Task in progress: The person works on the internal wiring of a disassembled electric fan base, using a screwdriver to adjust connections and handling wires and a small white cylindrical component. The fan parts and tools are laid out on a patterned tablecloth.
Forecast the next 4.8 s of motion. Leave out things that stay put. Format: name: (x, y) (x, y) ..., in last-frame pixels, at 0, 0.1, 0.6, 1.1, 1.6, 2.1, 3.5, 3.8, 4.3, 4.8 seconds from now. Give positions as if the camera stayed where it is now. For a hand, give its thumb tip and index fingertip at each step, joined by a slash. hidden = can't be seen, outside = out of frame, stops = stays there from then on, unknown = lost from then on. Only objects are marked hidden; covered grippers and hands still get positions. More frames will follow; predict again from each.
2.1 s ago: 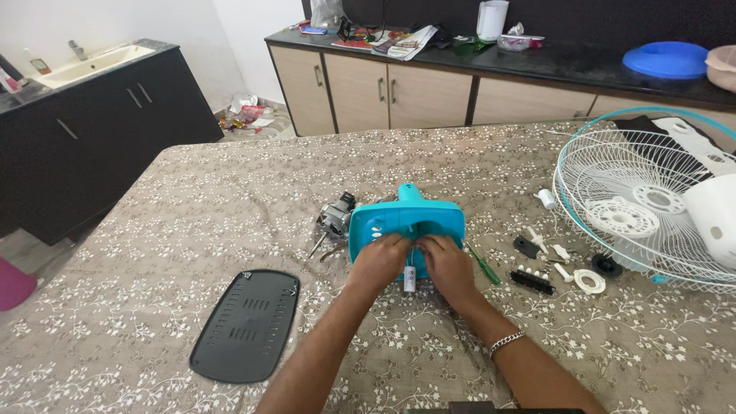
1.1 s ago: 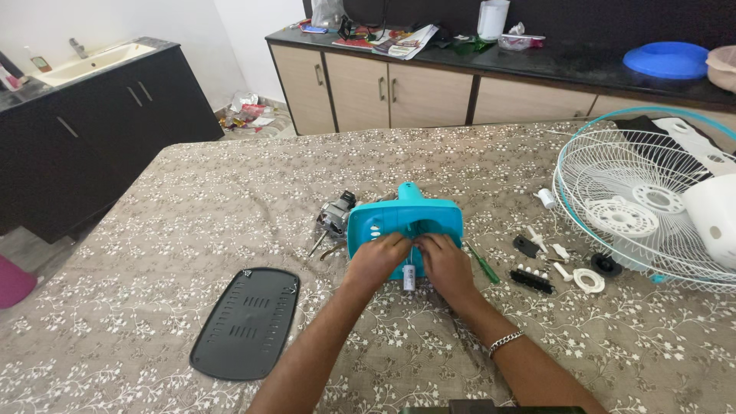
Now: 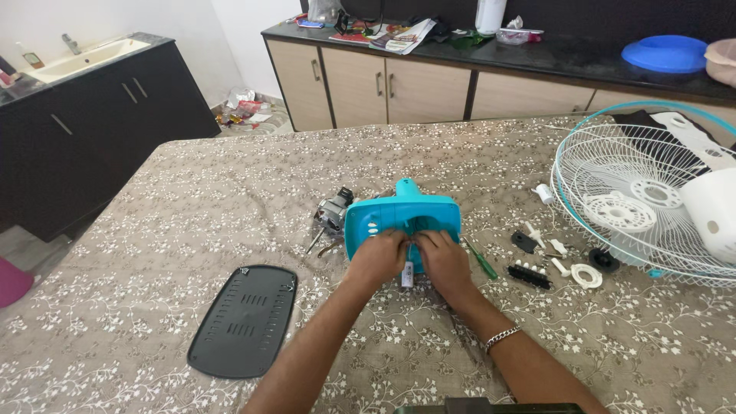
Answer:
left hand: (404, 244)/(403, 242) (405, 243)/(405, 243) (404, 247)/(406, 242) (407, 240)/(408, 241) (398, 247)/(396, 238) (405, 255)/(393, 235) (414, 237)/(413, 230) stops
right hand: (420, 247)/(417, 237) (420, 248)/(416, 237) (420, 247)/(417, 238) (422, 246)/(416, 237) (424, 235)/(423, 228) (423, 235)/(421, 229) (427, 233)/(426, 229) (425, 235)/(424, 231) stops

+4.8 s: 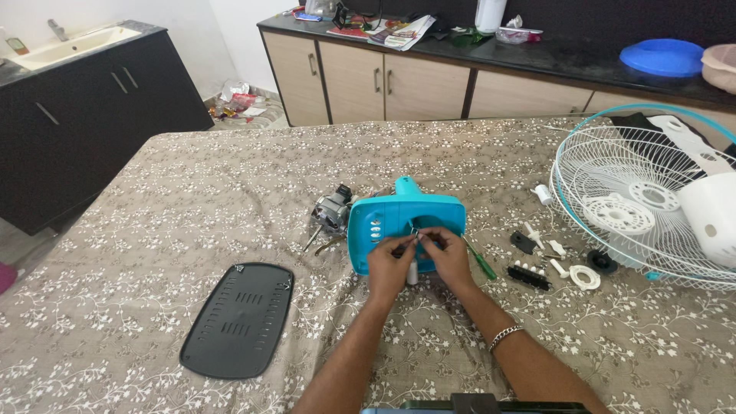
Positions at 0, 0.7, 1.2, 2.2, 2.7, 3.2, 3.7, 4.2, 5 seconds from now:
left hand: (415, 244)/(412, 234) (411, 242)/(408, 232) (412, 241)/(411, 234) (410, 238)/(421, 231) (402, 238)/(418, 237) (401, 239)/(413, 235) (404, 236)/(406, 233) (407, 235)/(406, 235) (394, 241)/(407, 230)

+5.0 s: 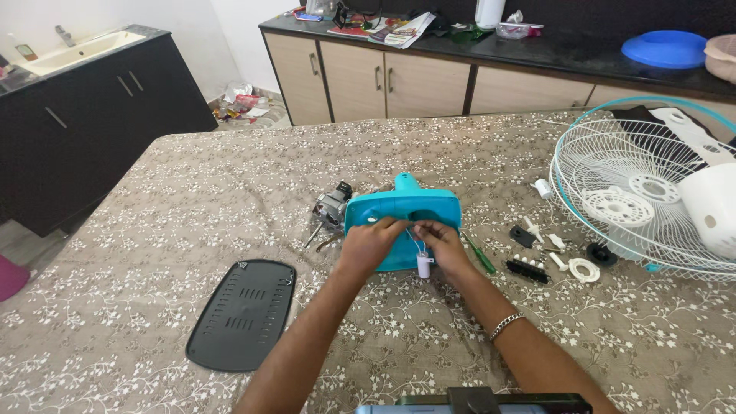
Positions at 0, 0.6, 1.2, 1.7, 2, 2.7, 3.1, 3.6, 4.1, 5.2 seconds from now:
left hand: (393, 233)/(406, 222) (405, 231)/(408, 227) (406, 225)/(405, 223) (403, 231)/(408, 226) (408, 230)/(410, 226) (403, 229)/(404, 226) (400, 230)/(411, 224) (411, 227)/(409, 222) stops

